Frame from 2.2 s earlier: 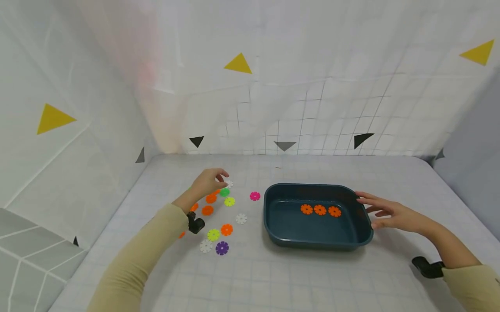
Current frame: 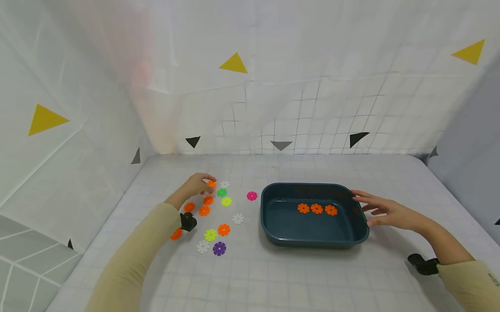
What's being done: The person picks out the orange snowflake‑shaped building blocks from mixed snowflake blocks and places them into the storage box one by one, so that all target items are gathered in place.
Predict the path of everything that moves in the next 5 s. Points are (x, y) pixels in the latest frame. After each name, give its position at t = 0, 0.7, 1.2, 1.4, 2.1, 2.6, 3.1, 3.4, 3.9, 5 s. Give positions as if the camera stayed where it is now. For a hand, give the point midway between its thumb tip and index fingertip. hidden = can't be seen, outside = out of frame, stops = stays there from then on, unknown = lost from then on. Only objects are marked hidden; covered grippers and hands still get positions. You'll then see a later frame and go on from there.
orange snowflake block: (212, 184) (227, 176) (241, 175) (246, 174) (266, 174) (279, 177) (294, 185) (299, 191) (296, 199) (292, 208)
left hand: (220, 186) (235, 178) (249, 176) (254, 176) (274, 175) (287, 178) (302, 186) (307, 193) (304, 201) (294, 207)

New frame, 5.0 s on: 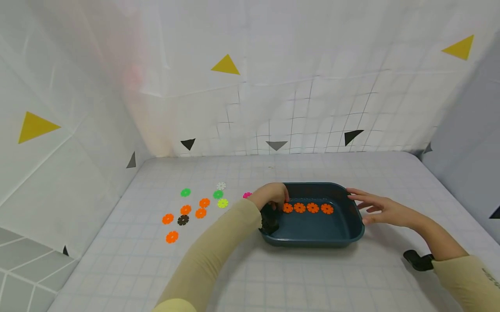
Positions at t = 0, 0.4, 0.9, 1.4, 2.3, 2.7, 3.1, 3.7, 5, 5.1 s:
orange snowflake block: (204, 203) (204, 203) (204, 203) (204, 203) (204, 203) (203, 202) (203, 201) (203, 199) (228, 190) (230, 190)
left hand: (290, 207) (291, 207) (275, 186) (227, 185) (210, 203) (210, 203) (209, 201) (210, 198) (235, 191) (237, 192)

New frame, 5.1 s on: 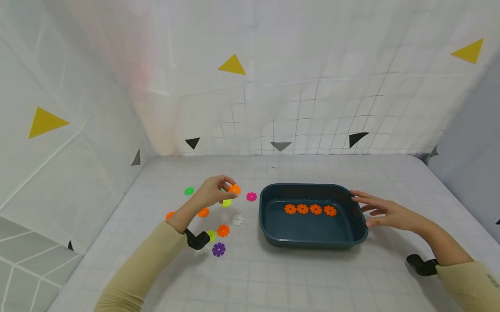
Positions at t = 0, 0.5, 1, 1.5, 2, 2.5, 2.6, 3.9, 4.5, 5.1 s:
orange snowflake block: (234, 190) (249, 189) (268, 187) (280, 190) (286, 195) (286, 204) (284, 205) (280, 208) stops
left hand: (241, 191) (255, 190) (275, 188) (288, 190) (293, 194) (293, 202) (292, 203) (287, 207) (285, 209) (284, 199)

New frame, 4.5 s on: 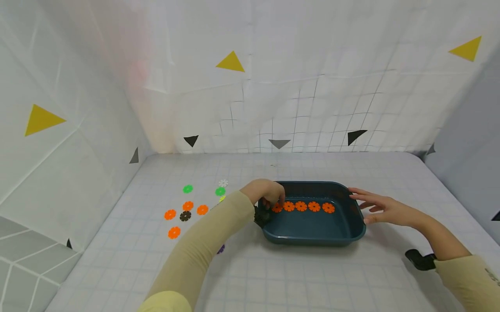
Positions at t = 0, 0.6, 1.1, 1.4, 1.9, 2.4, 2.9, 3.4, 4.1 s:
left hand: (284, 207) (283, 197) (273, 195) (270, 200) (263, 207) (235, 215) (230, 229) (231, 230) (235, 227)

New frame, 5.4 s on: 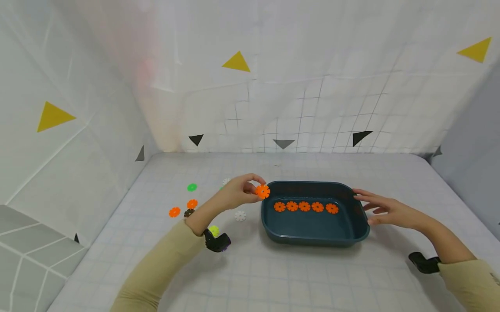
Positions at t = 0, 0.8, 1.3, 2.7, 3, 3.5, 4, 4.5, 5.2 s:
orange snowflake block: (263, 192) (306, 183) (325, 187) (329, 216) (333, 218) (334, 220) (339, 223) stops
left hand: (269, 193) (313, 185) (332, 187) (335, 215) (338, 217) (340, 221) (345, 224) (345, 224) (347, 202)

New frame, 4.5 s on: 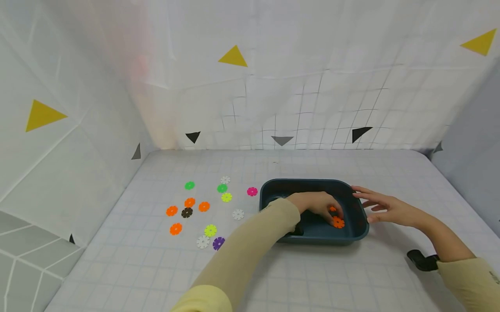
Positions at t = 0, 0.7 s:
left hand: (344, 222) (346, 200)

